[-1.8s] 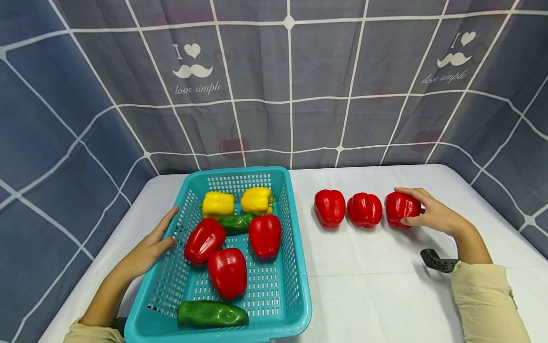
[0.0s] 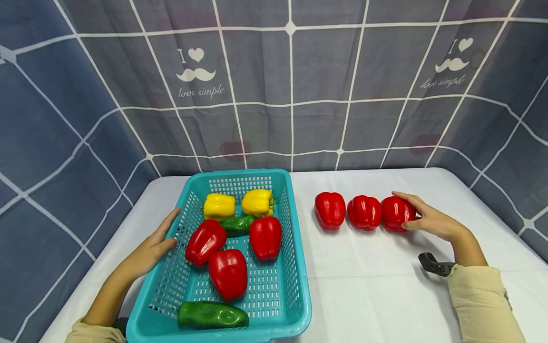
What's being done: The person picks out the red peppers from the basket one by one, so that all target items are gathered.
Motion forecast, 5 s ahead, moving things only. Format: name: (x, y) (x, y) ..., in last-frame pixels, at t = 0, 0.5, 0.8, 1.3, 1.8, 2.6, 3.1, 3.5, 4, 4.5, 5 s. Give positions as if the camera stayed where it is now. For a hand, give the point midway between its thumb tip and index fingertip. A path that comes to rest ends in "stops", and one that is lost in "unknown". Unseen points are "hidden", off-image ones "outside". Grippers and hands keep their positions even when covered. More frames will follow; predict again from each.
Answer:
red bell pepper: (265, 238) (265, 238) (265, 238) (265, 238) (265, 238) (265, 238) (265, 241) (264, 241) (261, 242) (267, 231) (292, 217)
right hand: (398, 211) (401, 200) (397, 191) (341, 187) (291, 198) (254, 232) (256, 245) (257, 244) (255, 246) (266, 235) (294, 221)

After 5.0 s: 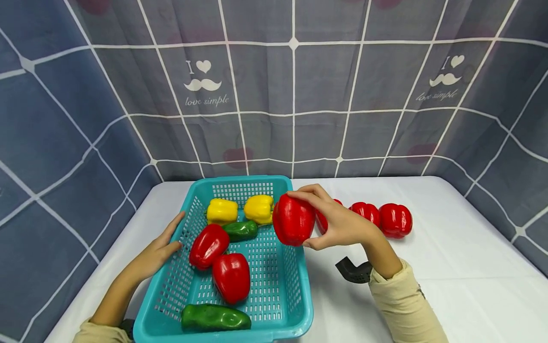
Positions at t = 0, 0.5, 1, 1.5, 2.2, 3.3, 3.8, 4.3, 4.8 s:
red bell pepper: (294, 220) (313, 219) (322, 236) (331, 245) (333, 250) (333, 251) (334, 252) (333, 252) (319, 269)
right hand: (296, 223) (315, 223) (325, 240) (331, 249) (332, 256) (331, 255) (328, 256) (328, 254) (328, 244)

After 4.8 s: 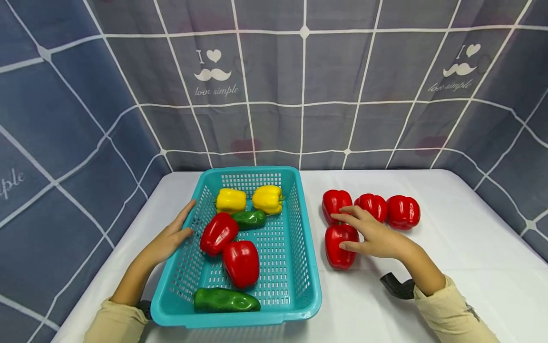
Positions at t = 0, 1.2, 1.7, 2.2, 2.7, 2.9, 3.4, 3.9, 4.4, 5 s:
red bell pepper: (241, 264) (241, 264) (241, 264) (238, 268) (235, 268) (235, 269) (241, 255) (273, 232) (310, 216) (364, 219)
right hand: (336, 235) (239, 212) (223, 246) (233, 271) (228, 273) (229, 274) (235, 259) (267, 235) (307, 218) (363, 219)

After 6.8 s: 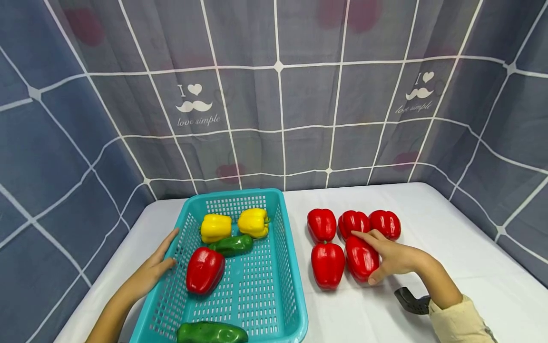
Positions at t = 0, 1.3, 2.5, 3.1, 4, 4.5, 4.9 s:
red bell pepper: (362, 258) (363, 265) (350, 271) stops
right hand: (360, 260) (362, 255) (265, 203) (210, 232) (196, 267) (194, 270) (193, 275)

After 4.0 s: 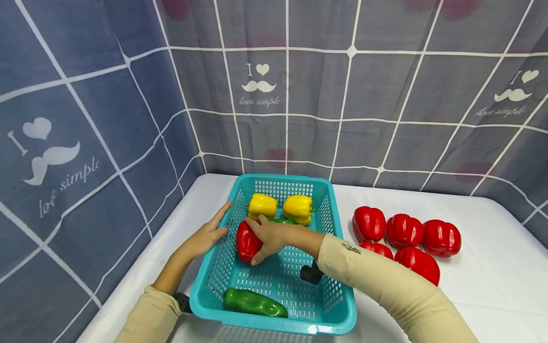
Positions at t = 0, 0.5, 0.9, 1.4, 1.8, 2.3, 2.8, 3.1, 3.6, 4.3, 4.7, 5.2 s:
red bell pepper: (250, 242) (249, 243) (247, 244) (253, 254) (272, 242) (310, 229) (338, 221) (369, 225) (430, 242) (467, 264) (459, 275) (458, 278)
right hand: (244, 242) (241, 245) (240, 248) (246, 256) (267, 245) (306, 231) (334, 222) (365, 225) (429, 245) (468, 268) (461, 279) (459, 282)

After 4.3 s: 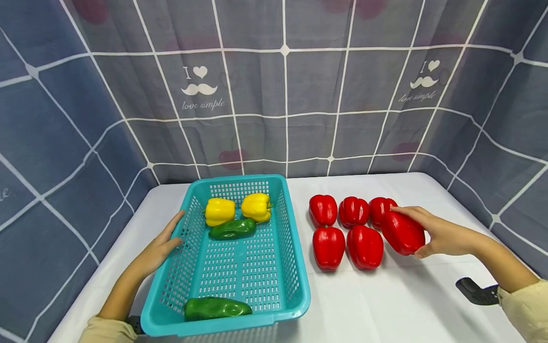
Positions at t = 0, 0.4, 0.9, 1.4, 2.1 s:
red bell pepper: (402, 232) (398, 243) stops
right hand: (403, 236) (400, 247) stops

